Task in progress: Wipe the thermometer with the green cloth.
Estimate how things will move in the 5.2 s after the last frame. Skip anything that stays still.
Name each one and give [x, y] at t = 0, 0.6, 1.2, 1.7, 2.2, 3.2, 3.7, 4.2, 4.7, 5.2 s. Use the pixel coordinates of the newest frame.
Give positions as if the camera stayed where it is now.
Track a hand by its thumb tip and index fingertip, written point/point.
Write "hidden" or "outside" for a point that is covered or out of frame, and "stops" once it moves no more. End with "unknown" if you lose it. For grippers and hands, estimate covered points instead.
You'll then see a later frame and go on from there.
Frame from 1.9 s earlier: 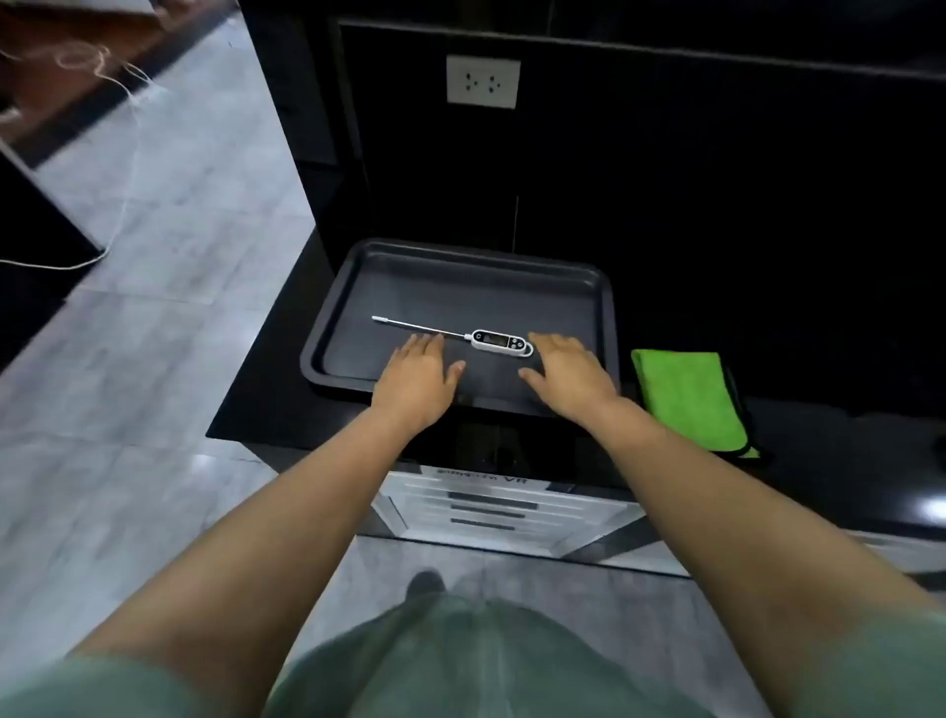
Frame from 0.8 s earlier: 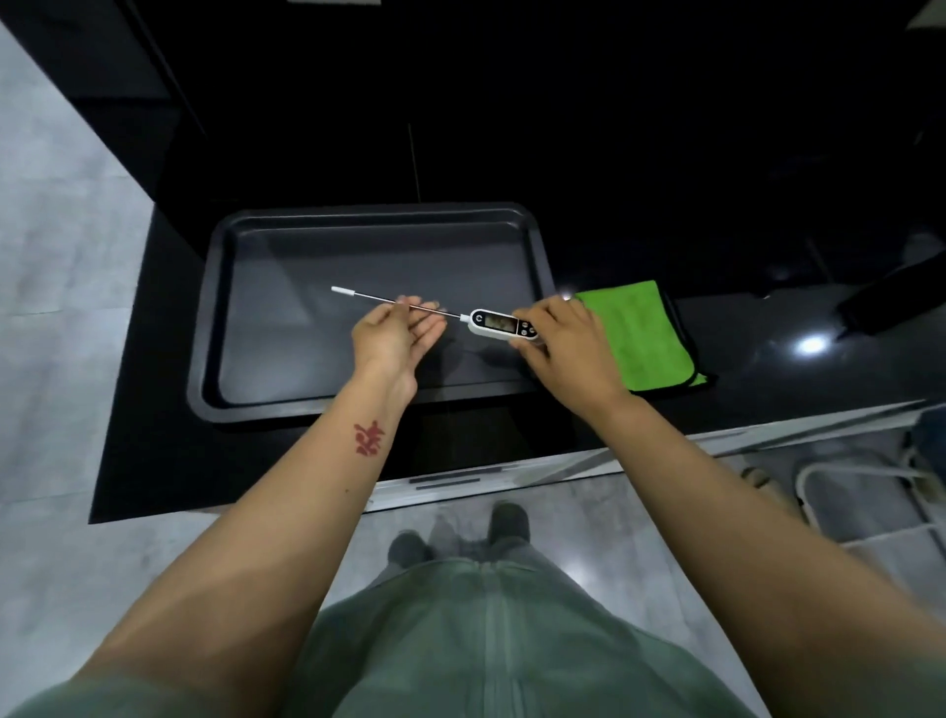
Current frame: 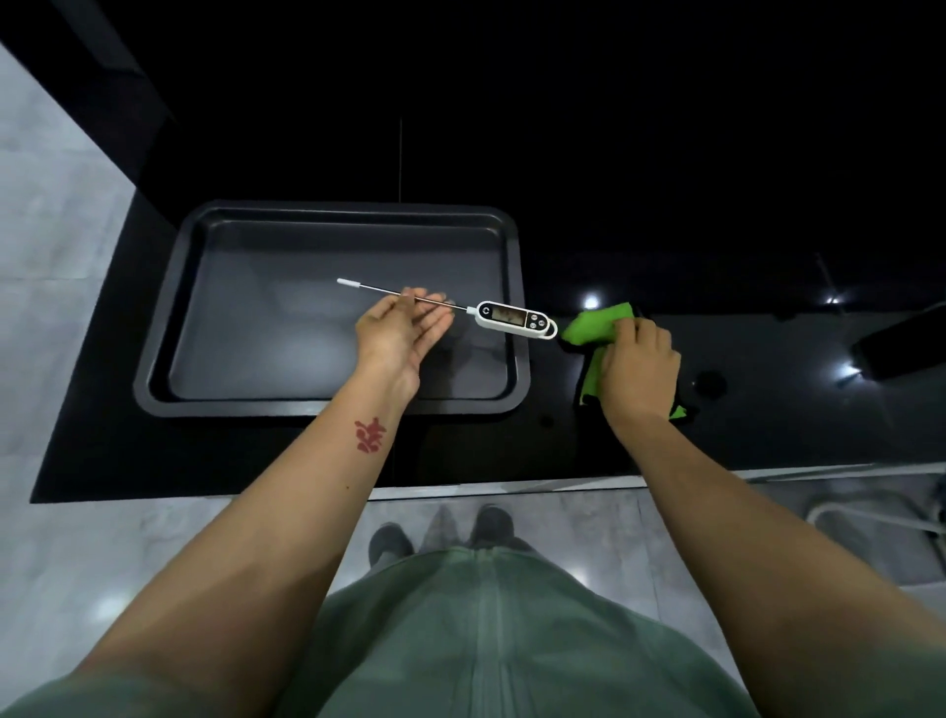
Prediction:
white digital probe thermometer: [473, 311] [440, 286] [393, 281] [382, 280] [381, 288] [363, 276] [364, 271] [363, 280] [353, 267] [351, 254]
green cloth: [603, 338] [498, 302] [443, 320] [438, 334] [435, 348] [424, 345] [424, 345] [420, 350] [432, 347] [425, 343]
left hand: [408, 294]/[426, 297] [377, 262]/[394, 266] [323, 245]/[328, 245] [326, 245]/[327, 244] [314, 232]/[319, 237] [306, 224]/[307, 220] [300, 220]/[304, 211] [301, 219]/[306, 225] [308, 216]/[311, 219] [313, 219]/[318, 211]
right hand: [618, 349]/[624, 336] [508, 268]/[499, 277] [448, 263]/[444, 281] [414, 273]/[436, 292] [398, 283]/[413, 297] [394, 290]/[400, 296] [400, 279]/[391, 294] [399, 283]/[393, 297] [396, 290]/[398, 294] [393, 277]/[393, 285]

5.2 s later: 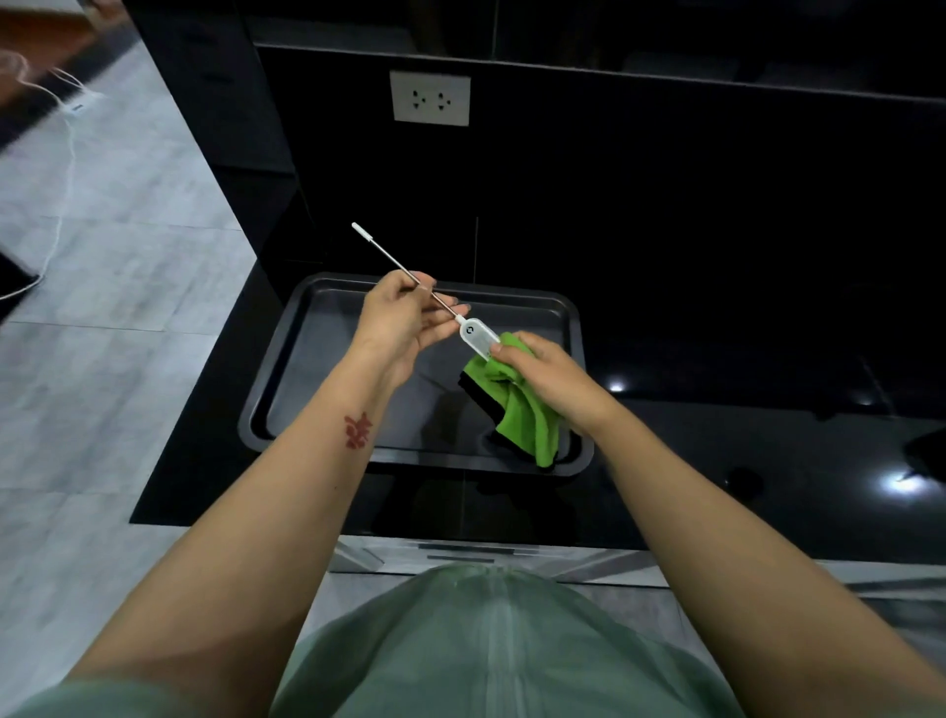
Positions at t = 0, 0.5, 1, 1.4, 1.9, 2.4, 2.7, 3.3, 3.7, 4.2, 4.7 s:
white digital probe thermometer: [463, 321] [470, 341] [472, 337] [445, 316] [413, 301] [508, 360] [515, 355] [506, 351] [505, 358] [469, 369] [433, 370]
green cloth: [514, 401] [516, 404] [513, 402] [522, 403] [537, 401] [545, 353] [563, 335] [534, 356] [544, 351] [566, 347] [553, 367]
left hand: [426, 292]/[434, 286] [423, 290]/[443, 289] [434, 292]/[449, 284] [400, 274]/[412, 267] [435, 306]/[439, 316] [500, 388]/[501, 396] [503, 379]/[502, 389] [500, 376]/[490, 391] [497, 384]/[482, 397] [451, 379]/[452, 397] [406, 370]/[414, 389]
right hand: [489, 343]/[484, 351] [500, 331]/[491, 333] [485, 339]/[483, 353] [487, 351]/[489, 359] [524, 348]/[523, 362] [549, 308]/[534, 314] [565, 290]/[557, 296] [527, 309]/[525, 316] [539, 300]/[536, 308] [592, 297]/[574, 312] [544, 323]/[541, 331]

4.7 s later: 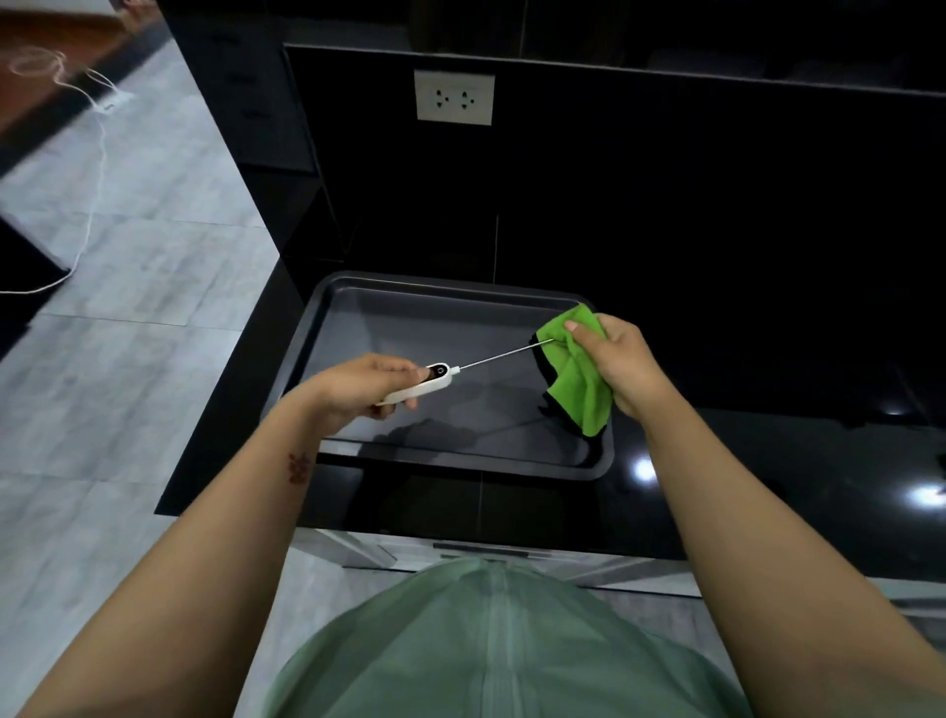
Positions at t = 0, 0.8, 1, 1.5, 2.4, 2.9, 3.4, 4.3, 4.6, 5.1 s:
white digital probe thermometer: [454, 370] [524, 393] [524, 396] [528, 389] [527, 356] [521, 361] [518, 358] [497, 381] [473, 367] [523, 367]
green cloth: [575, 370] [580, 344] [590, 335] [594, 336] [562, 358] [555, 376] [552, 375] [594, 356] [588, 356] [558, 365]
left hand: [427, 370]/[434, 389] [510, 421]/[508, 421] [509, 422]/[506, 421] [515, 418]/[510, 417] [514, 380]/[510, 388] [509, 384]/[504, 394] [508, 381]/[503, 391] [479, 393]/[481, 400] [447, 370]/[457, 389] [518, 386]/[507, 389]
right hand: [566, 325]/[563, 333] [601, 291]/[579, 296] [616, 284]/[597, 285] [627, 293]/[606, 291] [561, 305]/[550, 310] [542, 325]/[537, 329] [537, 325]/[530, 331] [606, 304]/[591, 310] [588, 308]/[579, 310] [551, 313]/[548, 318]

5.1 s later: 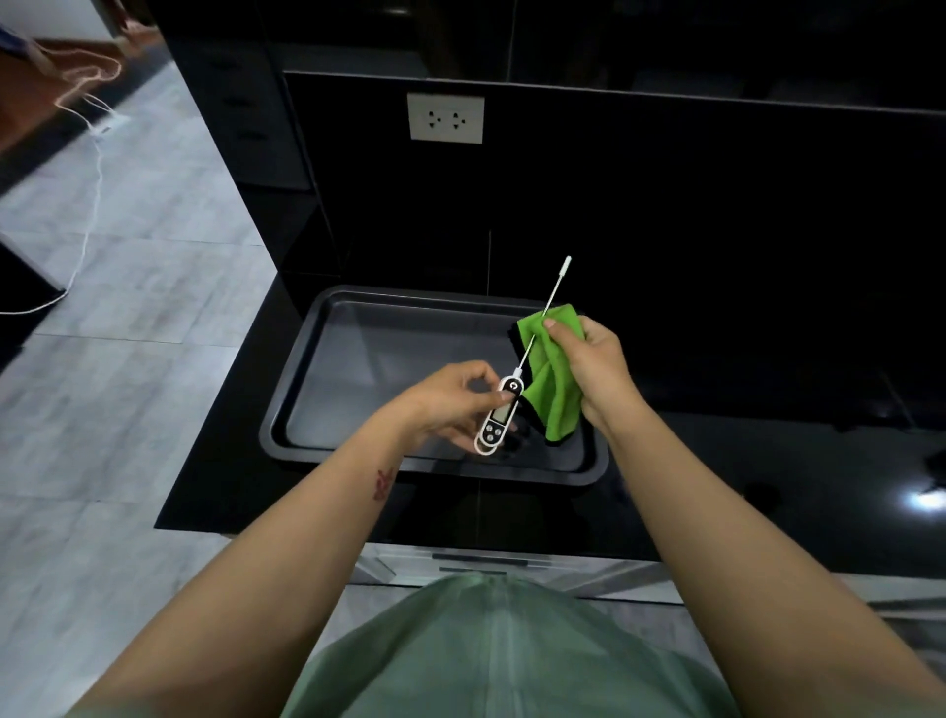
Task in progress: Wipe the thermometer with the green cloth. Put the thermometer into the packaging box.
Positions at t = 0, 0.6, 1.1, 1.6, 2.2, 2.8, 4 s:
white digital probe thermometer: [517, 375] [527, 356] [538, 368] [510, 375] [471, 411] stops
green cloth: [551, 372] [631, 397] [643, 400] [654, 426] stops
left hand: [513, 393]/[502, 395] [534, 379]/[525, 386] [551, 389]/[544, 397] [535, 391]/[522, 396] [474, 403]/[461, 372] [458, 437]/[444, 395] [449, 583]/[454, 592]
right hand: [543, 322]/[540, 327] [630, 341]/[628, 353] [644, 408]/[660, 371] [559, 389]/[566, 347] [511, 421]/[505, 386] [524, 445]/[538, 403] [577, 558]/[601, 511]

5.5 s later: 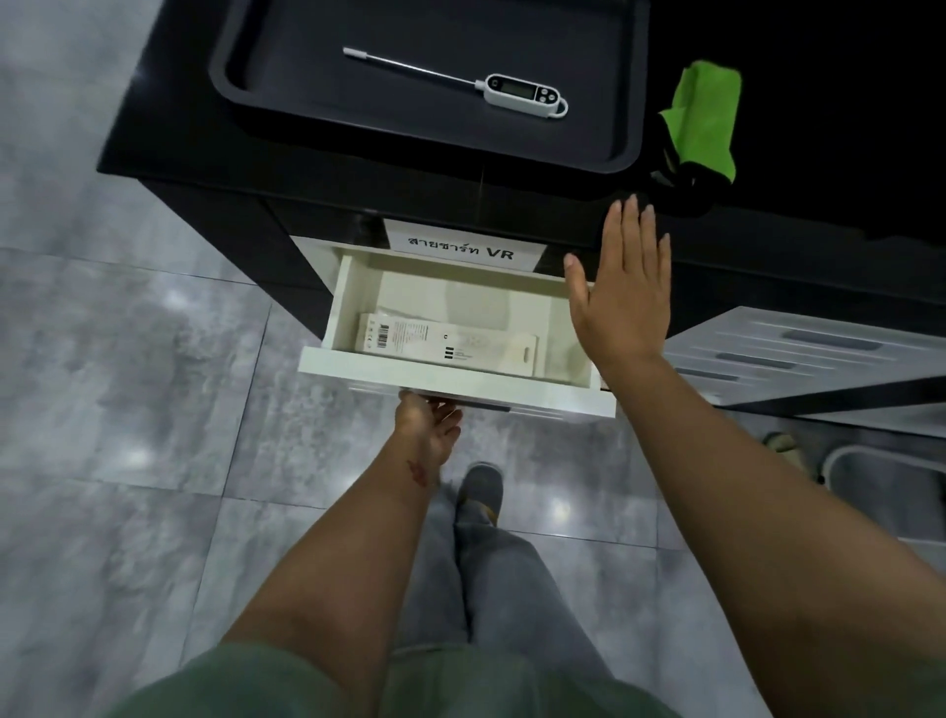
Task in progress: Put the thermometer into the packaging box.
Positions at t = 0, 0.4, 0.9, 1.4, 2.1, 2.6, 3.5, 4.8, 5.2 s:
white digital probe thermometer: [480, 86] [480, 86] [480, 86] [480, 86] [480, 86] [480, 86] hidden [474, 58] outside
white packaging backing card: [448, 345] [448, 345] [448, 345] [456, 351] [481, 327] [480, 208] outside outside outside
clear plastic blister package: hidden hidden hidden hidden hidden [437, 218] [409, 110] [383, 81] [373, 54]
left hand: [414, 388]/[450, 396] [364, 362]/[338, 374] [452, 348]/[425, 302] [426, 348]/[417, 320] [467, 324]/[447, 302] [376, 130]/[341, 164] [370, 8]/[429, 46] [357, 35]/[368, 34] [355, 13]/[362, 11]
right hand: [576, 255]/[624, 204] [542, 343]/[565, 296] [486, 353]/[510, 305] [490, 359]/[498, 329] [503, 336]/[520, 308] [516, 240]/[527, 223] [459, 46]/[476, 46] [495, 70]/[508, 57] [463, 28]/[481, 26]

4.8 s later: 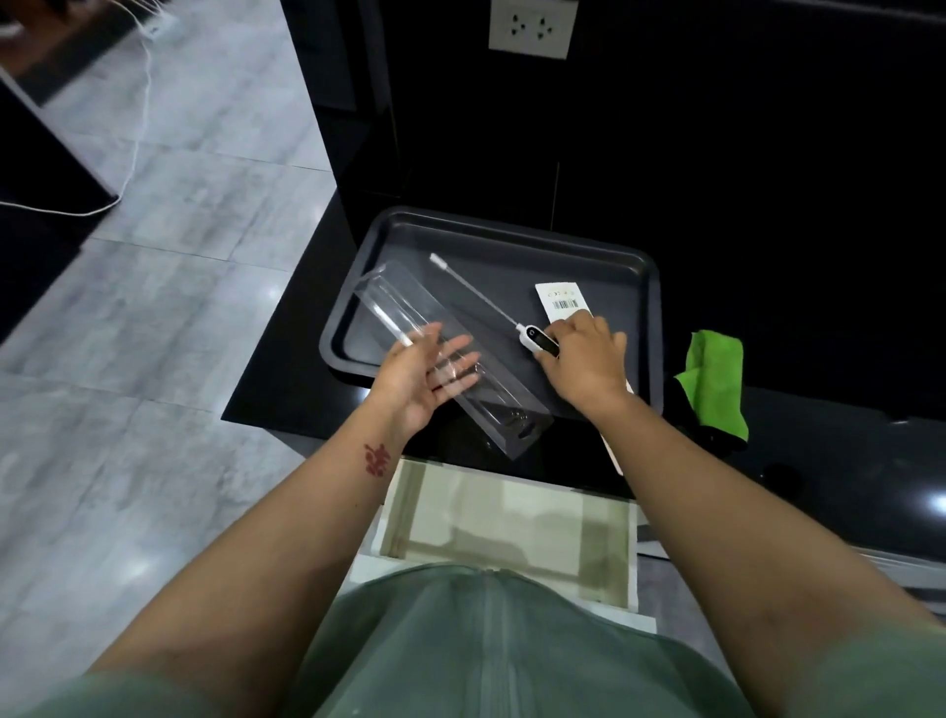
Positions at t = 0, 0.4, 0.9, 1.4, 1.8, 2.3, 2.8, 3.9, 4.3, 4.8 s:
white digital probe thermometer: [520, 329] [509, 302] [487, 345] [485, 354] [483, 343] [457, 330] [447, 318] [415, 315] [409, 310] [459, 330]
white packaging backing card: [569, 306] [569, 306] [569, 306] [569, 306] [569, 306] [592, 373] [593, 365] [617, 385] [621, 381] [609, 380]
clear plastic blister package: [451, 360] [446, 345] [451, 345] [456, 342] [457, 331] [437, 323] [435, 311] [395, 314] [392, 309] [415, 318]
left hand: [435, 332]/[443, 327] [435, 321]/[440, 317] [440, 323]/[450, 320] [444, 325]/[479, 332] [483, 329]/[494, 330] [466, 320]/[468, 317] [476, 329]/[473, 319] [418, 308]/[440, 315] [413, 302]/[430, 312] [454, 316]/[487, 329]
right hand: [538, 346]/[548, 331] [516, 333]/[530, 328] [514, 371]/[519, 347] [524, 375]/[506, 348] [528, 366]/[508, 351] [582, 357]/[626, 342] [609, 348]/[611, 333] [547, 360]/[588, 359] [552, 355]/[596, 353] [542, 351]/[576, 347]

